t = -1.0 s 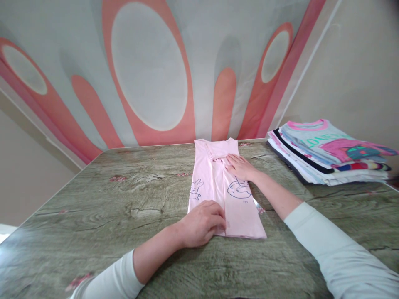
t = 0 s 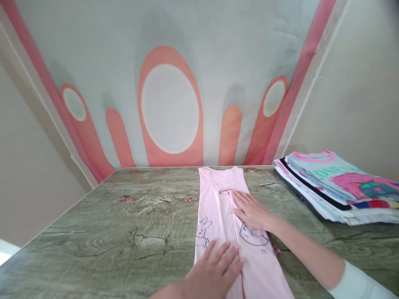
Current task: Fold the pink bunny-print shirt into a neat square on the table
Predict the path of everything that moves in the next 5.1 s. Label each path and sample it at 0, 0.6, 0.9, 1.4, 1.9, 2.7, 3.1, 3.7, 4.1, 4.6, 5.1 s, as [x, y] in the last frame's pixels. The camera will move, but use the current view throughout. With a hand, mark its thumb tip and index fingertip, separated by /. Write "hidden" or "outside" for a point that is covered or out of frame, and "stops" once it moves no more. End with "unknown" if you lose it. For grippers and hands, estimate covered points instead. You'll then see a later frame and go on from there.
pink bunny-print shirt: [231, 224] [229, 234] [229, 234] [231, 233] [230, 228] [229, 226] stops
left hand: outside/[248, 266] [211, 197]/[210, 187] [215, 197]/[211, 184] [195, 179]/[196, 177] [198, 177]/[197, 176] [198, 177]/[200, 176] [208, 178]/[210, 173] [223, 194]/[224, 183] [223, 194]/[225, 183] [223, 194]/[224, 182] [203, 178]/[205, 171]
right hand: [233, 211]/[231, 194] [231, 191]/[225, 187] [221, 196]/[219, 185] [225, 191]/[224, 179] [238, 175]/[236, 171] [238, 177]/[238, 173] [239, 175]/[237, 171] [237, 172]/[236, 170] [234, 180]/[237, 172] [229, 184]/[230, 175] [222, 187]/[219, 177]

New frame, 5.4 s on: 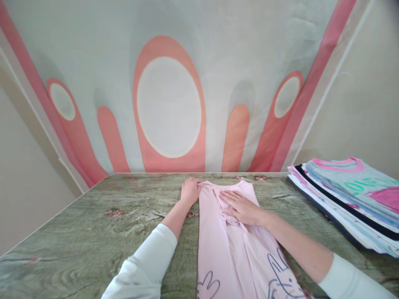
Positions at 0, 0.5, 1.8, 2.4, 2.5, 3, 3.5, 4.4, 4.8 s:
pink bunny-print shirt: [239, 248] [239, 250] [231, 244] [229, 241] stops
left hand: [201, 185]/[200, 184] [213, 188]/[214, 187] [218, 194]/[220, 189] [203, 188]/[205, 188] [206, 186]/[208, 187] [208, 183]/[208, 183] [208, 179]/[208, 178] [223, 207]/[224, 207] [222, 208]/[224, 208]
right hand: [225, 211]/[218, 196] [227, 205]/[220, 195] [228, 210]/[229, 210] [231, 211]/[228, 210] [231, 211]/[228, 210] [233, 212]/[229, 210] [232, 212]/[230, 212] [235, 212]/[232, 210] [237, 213]/[233, 212]

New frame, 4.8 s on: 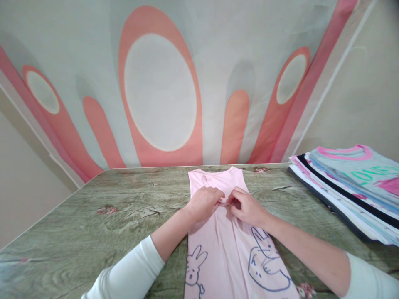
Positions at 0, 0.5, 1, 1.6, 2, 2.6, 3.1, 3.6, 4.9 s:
left hand: [219, 203]/[221, 202] [219, 203]/[220, 204] [224, 207]/[218, 206] [224, 200]/[218, 186] [224, 201]/[218, 186] [223, 201]/[218, 188] [224, 201]/[217, 187] [224, 201]/[215, 184] unknown
right hand: [234, 207]/[231, 206] [233, 206]/[230, 206] [232, 204]/[232, 209] [227, 173]/[225, 174] [228, 173]/[228, 175] [214, 180]/[216, 182] [216, 176]/[215, 175] [224, 186]/[219, 180] [238, 169]/[239, 172]

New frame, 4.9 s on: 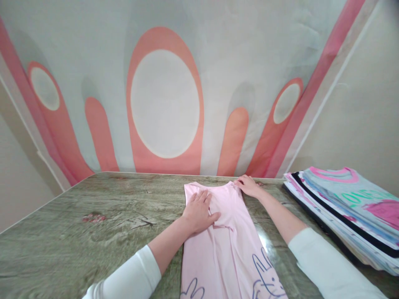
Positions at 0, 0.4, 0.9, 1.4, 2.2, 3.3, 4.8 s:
pink bunny-print shirt: [223, 252] [223, 252] [223, 253] [225, 255] [225, 256] [226, 261] [225, 263]
right hand: [235, 182]/[236, 186] [236, 185]/[238, 187] [243, 185]/[242, 187] [242, 187]/[238, 185] [223, 205]/[220, 192] [220, 230]/[212, 209] [229, 212]/[224, 199]

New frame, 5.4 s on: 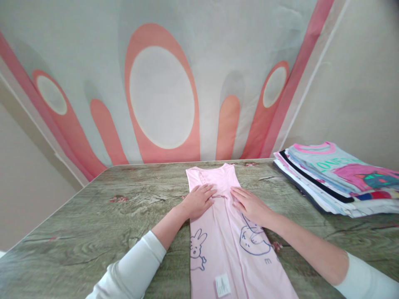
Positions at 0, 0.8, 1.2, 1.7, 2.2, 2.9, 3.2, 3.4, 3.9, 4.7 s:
left hand: [214, 200]/[218, 192] [226, 197]/[225, 197] [224, 195]/[226, 196] [228, 203]/[227, 203] [230, 212]/[231, 211] [243, 258]/[242, 249] [242, 253]/[244, 247] [241, 253]/[241, 247] [219, 235]/[221, 215] [223, 252]/[220, 221]
right hand: [235, 203]/[229, 192] [235, 224]/[230, 221] [236, 226]/[231, 224] [238, 224]/[230, 221] [240, 219]/[231, 217] [240, 215]/[232, 207] stops

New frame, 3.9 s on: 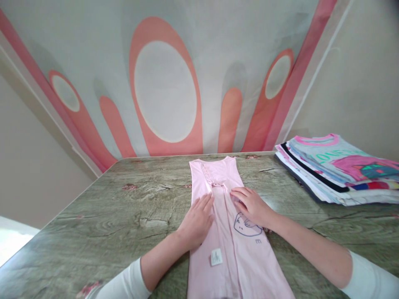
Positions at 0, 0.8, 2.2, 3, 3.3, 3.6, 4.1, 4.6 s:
pink bunny-print shirt: [222, 213] [222, 215] [222, 216] [220, 216] [220, 214] [219, 196] [218, 187] [217, 188]
left hand: [216, 217]/[219, 201] [220, 231]/[218, 206] [214, 237]/[213, 211] [194, 242]/[201, 221] [206, 222]/[207, 202] [206, 199]/[206, 184] [223, 181]/[225, 173] [226, 187]/[229, 179]
right hand: [237, 202]/[230, 195] [236, 203]/[229, 195] [231, 212]/[226, 195] [246, 241]/[234, 214] [240, 215]/[234, 193] [232, 192]/[229, 177] [223, 187]/[223, 176] [241, 233]/[226, 215]

